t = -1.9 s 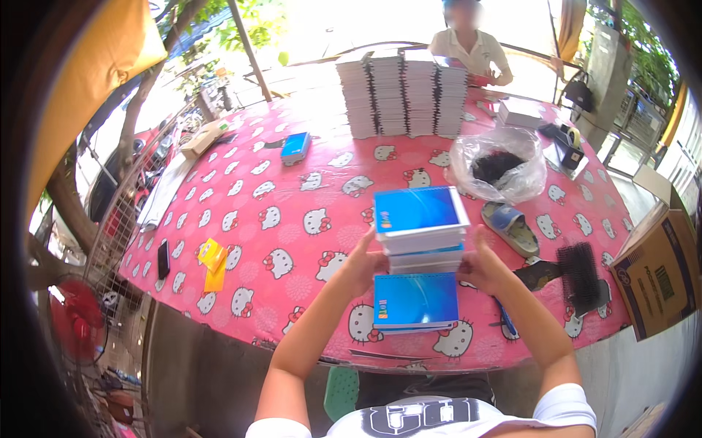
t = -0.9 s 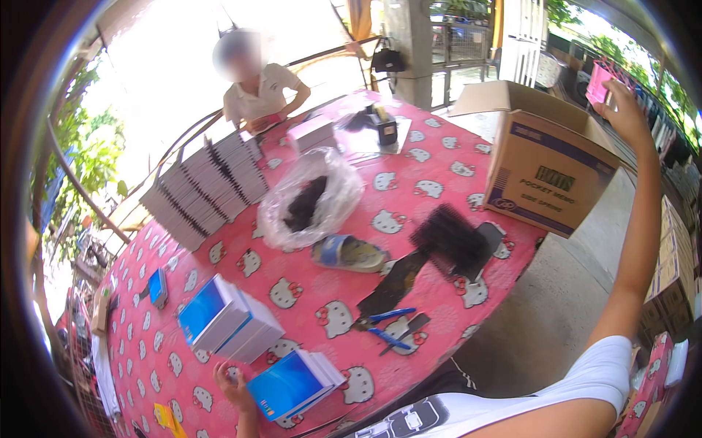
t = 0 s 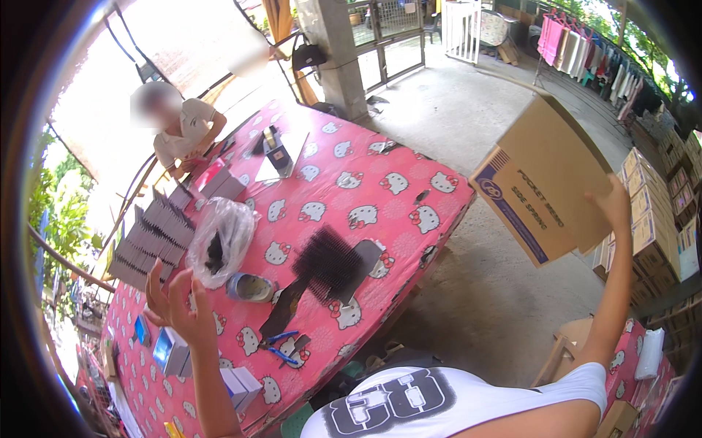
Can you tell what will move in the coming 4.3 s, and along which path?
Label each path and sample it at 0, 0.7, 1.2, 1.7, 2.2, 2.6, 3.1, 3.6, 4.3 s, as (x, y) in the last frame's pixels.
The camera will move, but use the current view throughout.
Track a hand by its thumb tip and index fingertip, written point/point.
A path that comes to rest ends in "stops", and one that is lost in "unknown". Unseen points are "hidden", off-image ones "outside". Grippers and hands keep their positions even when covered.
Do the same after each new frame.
open cardboard box: (543, 181) (571, 274) (550, 312) (562, 298) (624, 237) (650, 204) (680, 182) (690, 186) (695, 179)
left hand: (192, 283)/(187, 274) (198, 280)/(175, 264) (324, 222)/(339, 206) unknown
right hand: (587, 197)/(603, 180) (571, 284)/(590, 280) (546, 317)/(563, 316) (540, 323)/(559, 316) (579, 280)/(594, 274) (611, 251)/(623, 248) (657, 234)/(666, 237) (669, 216)/(674, 217) (559, 280)/(550, 295)

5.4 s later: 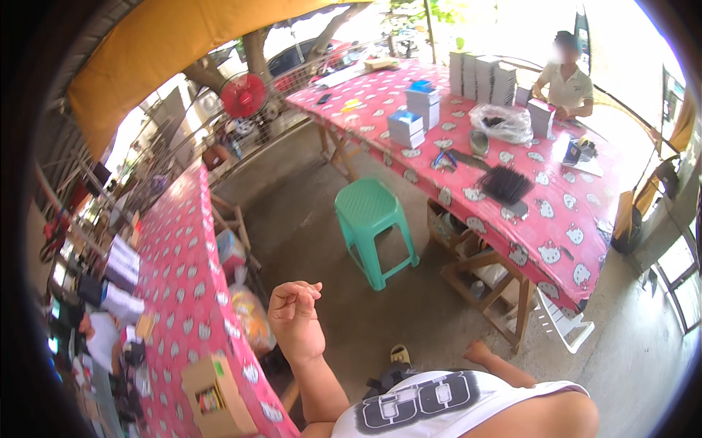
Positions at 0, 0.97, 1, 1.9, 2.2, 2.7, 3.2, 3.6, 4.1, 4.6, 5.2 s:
short stack of blue unbound notebooks: (406, 128) (406, 128) (406, 128) (406, 128) (406, 128) (406, 128) (406, 128) (406, 128) (401, 121) (391, 112) (391, 112)
blue pocket notebook: hidden hidden hidden hidden hidden hidden hidden hidden (408, 128) (409, 124) (408, 108)
left hand: (308, 297)/(297, 285) (364, 144)/(357, 138) (365, 143)/(359, 135) (379, 150)/(374, 142) (388, 154)/(389, 148) (381, 147)/(387, 143) (379, 150)/(387, 143) (385, 135)/(392, 140) (393, 120)/(402, 129) (383, 119)/(391, 122) (381, 100)/(391, 104)
right hand: (461, 357)/(466, 349) (431, 177)/(441, 164) (433, 177)/(441, 165) (439, 192)/(447, 175) (442, 184)/(451, 172) (449, 187)/(463, 176) (444, 184)/(460, 175) (435, 142)/(440, 154) (429, 127)/(430, 142) (389, 122)/(388, 118) (395, 103)/(393, 97)

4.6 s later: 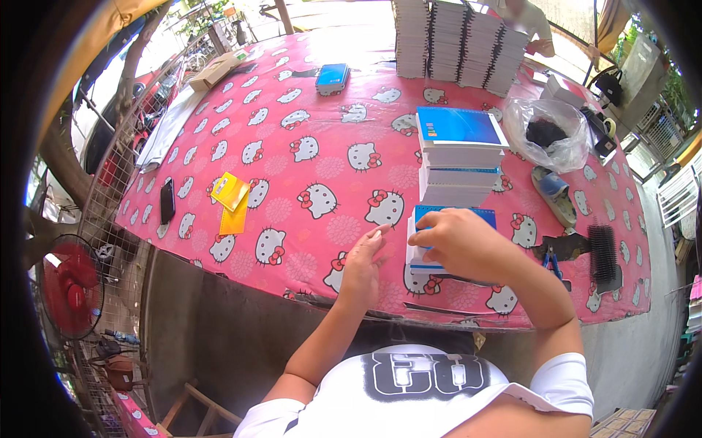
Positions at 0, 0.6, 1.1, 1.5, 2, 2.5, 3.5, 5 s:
blue pocket notebook: (452, 224) (456, 197) (454, 224) (444, 218) (448, 224) (451, 224) (447, 218) (453, 223)
left hand: (374, 234)/(384, 225) (395, 219)/(400, 200) (427, 222)/(435, 193) (465, 229)/(469, 217) (465, 230)/(467, 223) (470, 227)/(471, 219) (480, 227)/(473, 215) (471, 230)/(489, 217)
right hand: (430, 260)/(416, 246) (461, 223)/(444, 204) (466, 240)/(476, 219) (457, 246)/(471, 224) (579, 234)/(605, 243) (580, 235)/(586, 231) (500, 229)/(500, 218) (493, 228)/(503, 218)

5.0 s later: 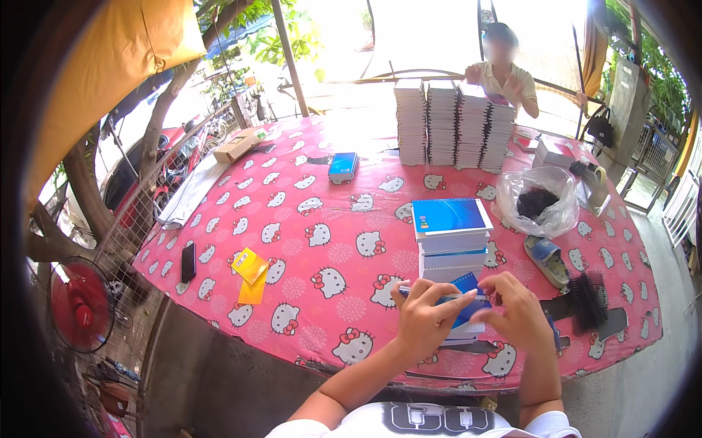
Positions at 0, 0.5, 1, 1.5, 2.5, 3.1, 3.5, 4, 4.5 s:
blue slide sandal: (546, 262) (546, 262) (551, 259) (554, 246) (549, 271) (479, 252) (476, 252) (500, 245) (514, 273)
black spiral binding coil: (490, 298) (487, 298) (499, 299) (501, 311) (495, 296) (473, 284) (470, 286) stops
left hand: (460, 304)/(474, 292) (463, 303)/(462, 297) (467, 299)/(467, 288) (458, 309)/(453, 294) (477, 296)/(472, 280) (448, 282)/(442, 263) (428, 274)/(432, 260) (427, 272)/(431, 262) (430, 274)/(431, 268)
right hand: (479, 301)/(487, 292) (478, 301)/(485, 297) (559, 267)/(568, 264) (553, 270)/(560, 265) (519, 279)/(522, 265) (505, 271)/(502, 246) (496, 269)/(498, 251) (506, 256)/(512, 241) (527, 274)/(536, 266)

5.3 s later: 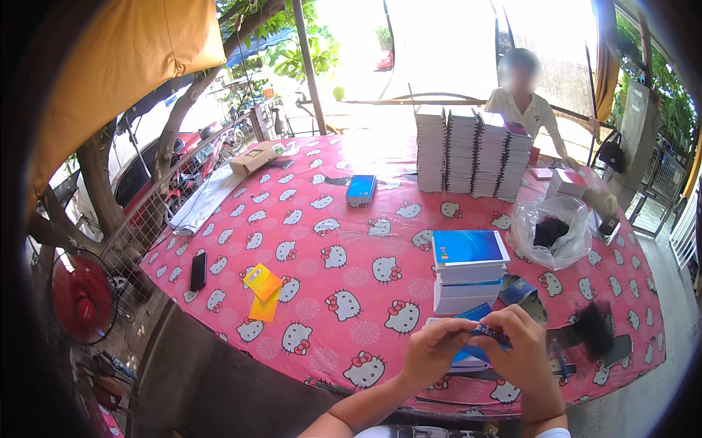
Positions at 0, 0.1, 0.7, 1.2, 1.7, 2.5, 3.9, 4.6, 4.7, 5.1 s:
blue pocket notebook: (469, 334) (469, 334) (456, 364) (339, 327) (347, 329) stops
blue pocket notebook: hidden hidden (462, 327) (462, 327) (457, 330) (451, 325) (478, 322) (469, 326) stops
black spiral binding coil: (480, 328) (480, 330) (376, 331) (321, 326) (330, 327) stops
left hand: (466, 337)/(471, 323) (465, 340)/(470, 326) (447, 364)/(443, 348) (325, 344)/(313, 330) (371, 343)/(362, 324) (441, 322)/(436, 300) (476, 324)/(473, 320) (481, 334)/(475, 324) stops
right hand: (473, 339)/(487, 322) (474, 338)/(484, 325) (463, 357)/(462, 349) (441, 365)/(424, 350) (442, 357)/(427, 350) (450, 360)/(440, 339) (564, 344)/(570, 334) (509, 335)/(510, 321) (508, 336)/(509, 323) (499, 336)/(504, 320)

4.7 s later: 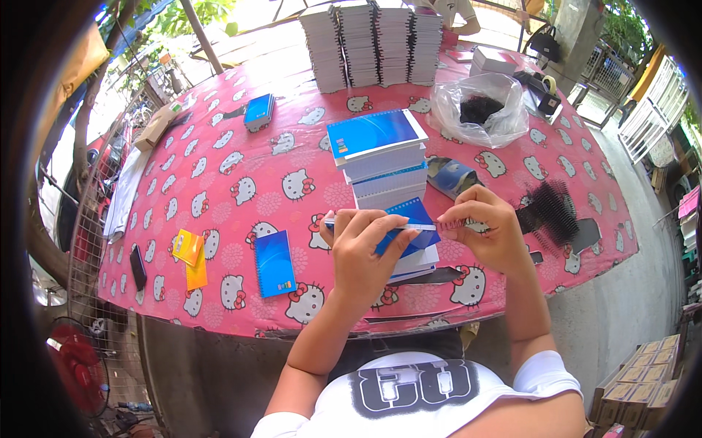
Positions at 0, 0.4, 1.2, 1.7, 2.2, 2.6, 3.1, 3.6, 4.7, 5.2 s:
blue pocket notebook: (386, 229) (386, 229) (379, 234) (405, 233) (407, 235) (404, 237) (399, 236) (394, 220) (369, 247) (374, 247)
blue slide sandal: (453, 177) (453, 177) (453, 177) (502, 149) (507, 197) (505, 186) (433, 162) hidden (458, 190) (458, 190)
blue-handled pliers: (513, 247) (513, 247) (513, 247) (513, 247) (513, 247) (513, 247) hidden hidden (509, 252) (426, 292)
black spiral binding coil: (463, 223) (449, 221) (425, 228) (460, 236) (461, 239) (444, 224) hidden hidden (412, 240) (408, 236)
left hand: (412, 233)/(402, 223) (410, 231)/(403, 217) (407, 235)/(409, 220) (422, 236)/(411, 218) (420, 236)/(408, 203) (400, 229)/(386, 210) (387, 214)/(375, 192) (386, 205)/(381, 180) (412, 280)/(401, 274) (403, 276)/(397, 271)
right hand: (448, 231)/(445, 215) (437, 232)/(437, 212) (437, 216)/(442, 216) (491, 187)/(498, 174) (467, 208)/(466, 188) (459, 209)/(458, 190) (452, 173)/(447, 153) (372, 178)/(372, 156) (509, 262)/(524, 243) (436, 307)/(441, 271)

